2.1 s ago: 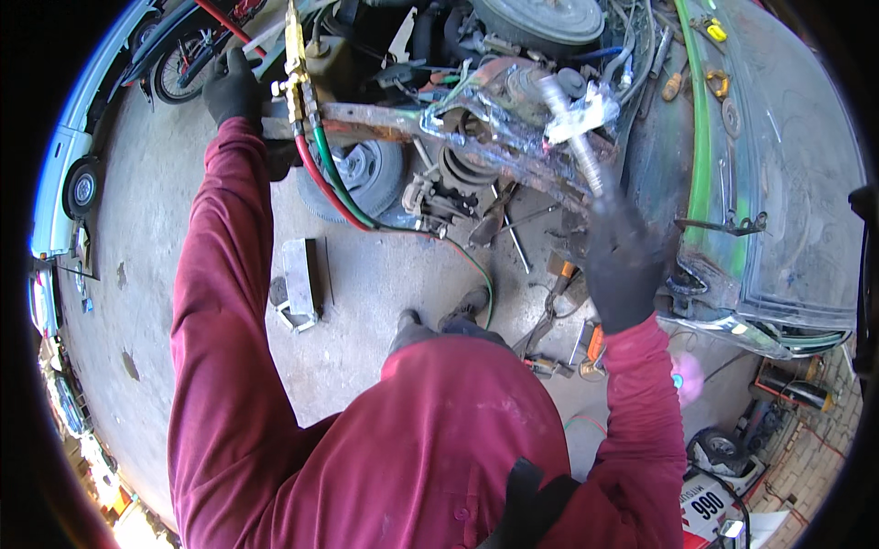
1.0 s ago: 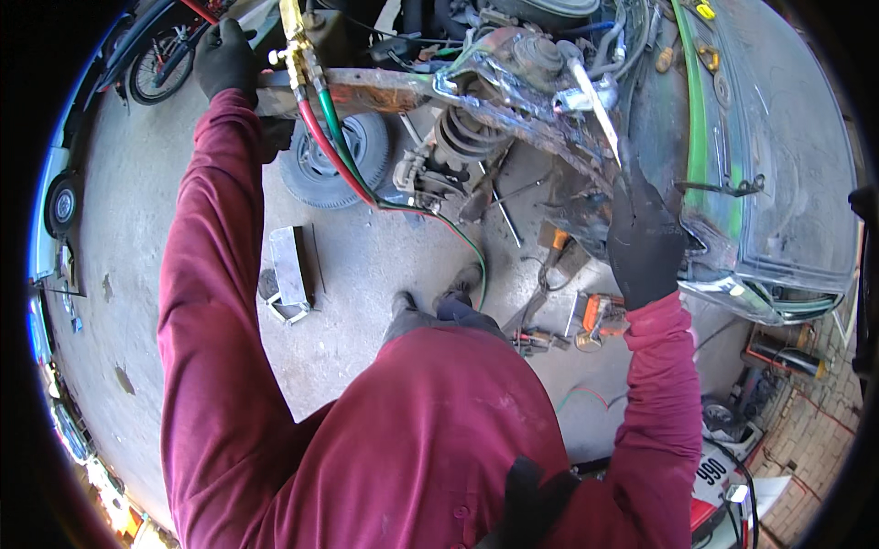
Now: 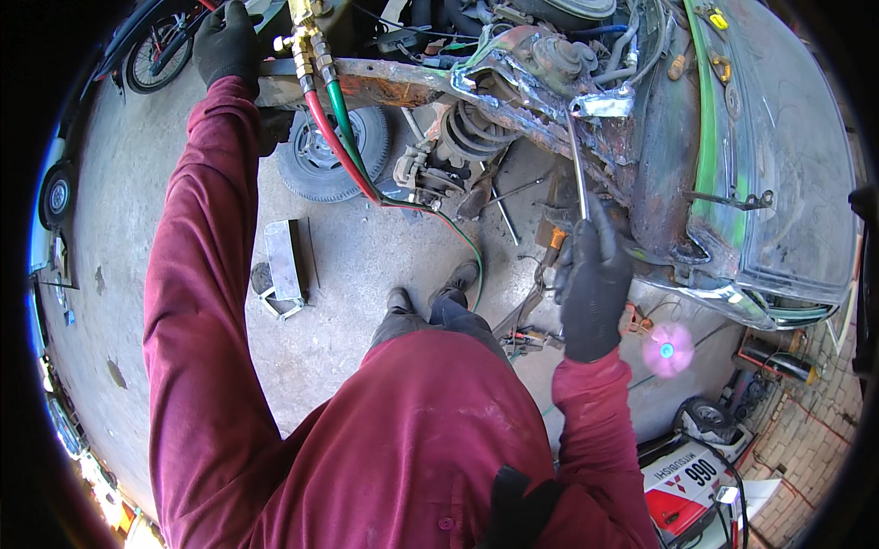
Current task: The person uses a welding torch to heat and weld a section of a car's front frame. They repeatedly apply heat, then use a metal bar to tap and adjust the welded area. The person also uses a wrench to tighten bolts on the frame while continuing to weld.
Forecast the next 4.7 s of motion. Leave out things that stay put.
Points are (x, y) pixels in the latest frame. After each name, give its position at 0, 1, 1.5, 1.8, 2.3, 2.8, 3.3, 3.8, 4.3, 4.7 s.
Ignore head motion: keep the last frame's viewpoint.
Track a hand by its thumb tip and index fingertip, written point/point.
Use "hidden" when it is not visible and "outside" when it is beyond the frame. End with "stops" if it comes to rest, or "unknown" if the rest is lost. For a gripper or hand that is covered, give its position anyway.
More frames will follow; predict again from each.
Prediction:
long steel wrench: (580, 176) (604, 161) (624, 132) (594, 166) (625, 105) (640, 138) (639, 136) (627, 134) (617, 118) (631, 145)
right hand: (587, 227)/(584, 202) (622, 205)/(619, 171) (664, 153)/(646, 133) (611, 215)/(610, 193) (670, 91)/(666, 88) (672, 167)/(668, 142) (670, 161)/(664, 138) (676, 172)/(666, 147) (673, 185)/(667, 152) (676, 196)/(667, 156)

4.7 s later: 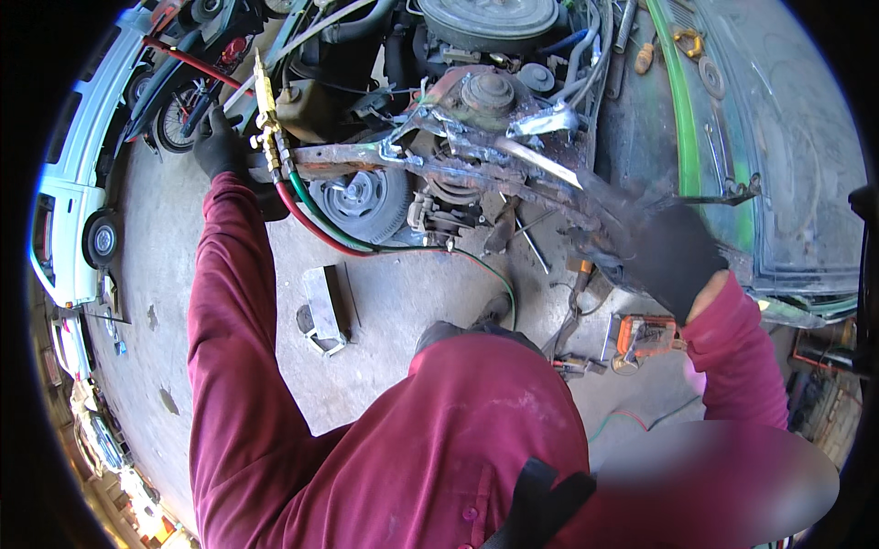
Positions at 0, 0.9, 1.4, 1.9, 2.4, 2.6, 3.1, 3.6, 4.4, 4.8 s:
long steel wrench: (554, 169) (553, 180) (537, 166) (530, 184) (569, 211) (572, 212) (567, 209) (567, 190) (511, 175) (439, 243)
bent shiny sheet metal strip: (544, 122) (544, 122) (544, 122) (544, 122) (544, 122) (544, 122) (544, 122) (540, 118) (445, 112) (519, 95)
left hand: (217, 106)/(224, 107) (215, 110)/(223, 111) (217, 109)/(225, 111) (216, 111)/(223, 111) (216, 109)/(223, 106) (216, 110)/(223, 107) (218, 107)/(227, 107) (224, 99)/(232, 99) (234, 97)/(238, 96) (234, 99)/(238, 101)
right hand: (619, 211)/(598, 169) (597, 224)/(594, 193) (599, 218)/(583, 196) (573, 225)/(563, 195) (586, 265)/(591, 237) (583, 272)/(590, 246) (571, 254)/(583, 229) (578, 243)/(583, 219) (534, 226)/(539, 206) (456, 301)/(463, 259)

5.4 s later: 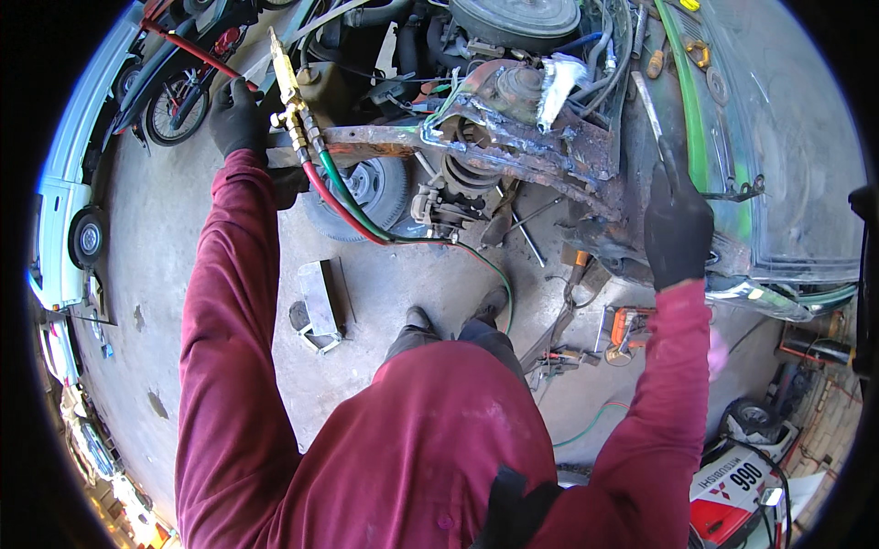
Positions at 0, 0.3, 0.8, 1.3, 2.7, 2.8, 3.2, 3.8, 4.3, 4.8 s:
long steel wrench: (657, 130) (530, 161) (488, 164) (562, 151) (617, 172) (565, 201) (537, 299) (594, 267) (628, 247) (648, 162)
left hand: (244, 82)/(246, 84) (241, 80)/(242, 83) (243, 80)/(245, 80) (243, 80)/(243, 80) (235, 74)/(242, 78) (237, 74)/(244, 78) (240, 79)/(246, 80) (231, 84)/(236, 86) (227, 87)/(231, 88) (225, 88)/(231, 87)
right hand: (648, 176)/(658, 145) (560, 248)/(562, 233) (584, 232)/(575, 204) (602, 218)/(586, 181) (649, 204)/(650, 201) (627, 230)/(634, 224) (624, 230)/(626, 220) (611, 239)/(611, 234) (615, 292)/(609, 294) (635, 202)/(647, 177)

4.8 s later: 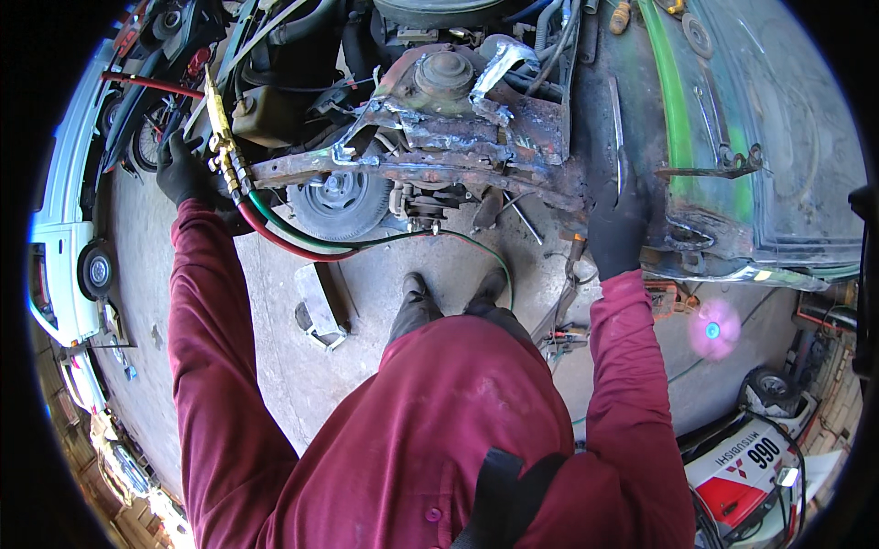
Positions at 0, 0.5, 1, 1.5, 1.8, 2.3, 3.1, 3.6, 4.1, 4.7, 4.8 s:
brass welding torch with hoses: (218, 121) (218, 121) (218, 121) (223, 121) (234, 112) (179, 184) (347, 341) (433, 298) (386, 305) (350, 344) (344, 361)
left hand: (176, 134)/(183, 129) (177, 131)/(185, 126) (180, 124)/(188, 121) (224, 108)/(229, 115) (238, 106)/(246, 95) (211, 187)/(211, 163) (394, 331)/(408, 325) (288, 298)/(286, 268) (280, 302)/(305, 297) (293, 331)/(317, 333) (297, 334)/(321, 337)
right hand: (611, 181)/(623, 150) (622, 177)/(631, 143) (604, 237)/(633, 212) (501, 342)/(514, 321) (476, 351)/(489, 328) (508, 372)/(520, 338) (453, 368)/(451, 326) (529, 363)/(520, 342) (500, 358)/(510, 341) (441, 352)/(439, 332) (412, 360)/(410, 338)

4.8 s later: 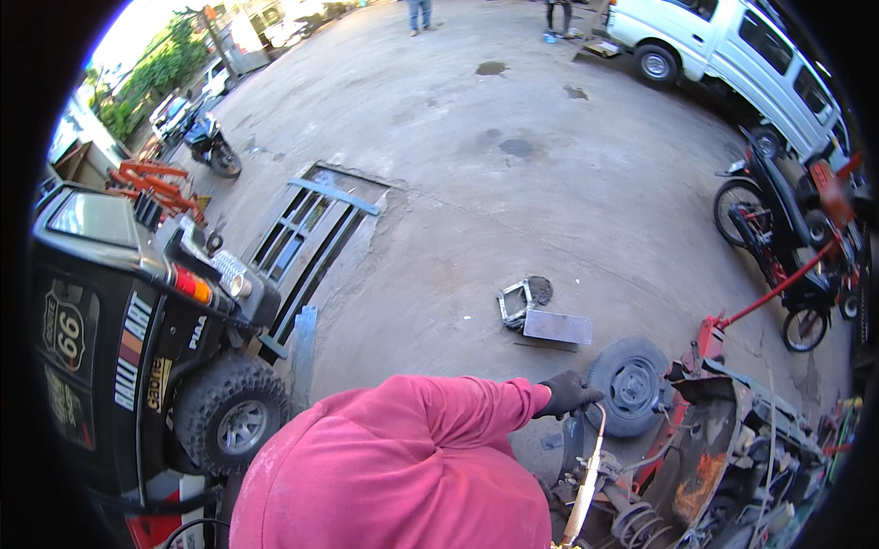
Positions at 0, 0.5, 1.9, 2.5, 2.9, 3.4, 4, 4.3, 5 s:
brass welding torch with hoses: (591, 478) (577, 447) (641, 493) outside outside outside outside outside outside
small lighter: hidden hidden hidden (632, 468) (649, 509) (651, 515) hidden hidden hidden
left hand: (602, 397)/(582, 408) (566, 373)/(551, 375) (625, 516)/(616, 517) (634, 474)/(646, 467) (661, 509)/(659, 516) (674, 511)/(648, 528) outside outside outside
right hand: (574, 538)/(580, 530) (565, 476)/(584, 461) (551, 548)/(576, 542) outside outside outside outside outside outside

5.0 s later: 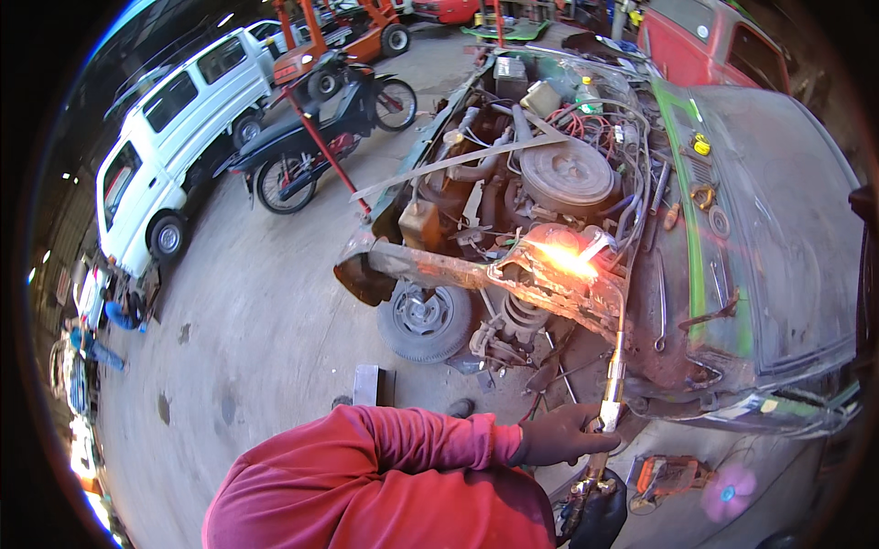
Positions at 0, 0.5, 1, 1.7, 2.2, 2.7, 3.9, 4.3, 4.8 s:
brass welding torch with hoses: (614, 384) (577, 409) (557, 391) (558, 384) (562, 394) (564, 398) (527, 368) stops
small lighter: hidden (516, 421) (507, 401) (512, 396) (515, 401) (522, 393) (502, 351) stops
left hand: (619, 441)/(611, 436) (530, 446)/(535, 430) (518, 426)/(536, 394) (526, 420)/(549, 375) (526, 426)/(552, 384) (529, 421)/(559, 382) (500, 382)/(547, 353) stops
right hand: (601, 483)/(597, 473) (536, 481)/(534, 468) (522, 463)/(520, 451) (522, 455)/(518, 446) (529, 467)/(523, 458) (527, 470)/(522, 457) (459, 429)/(467, 420) stops

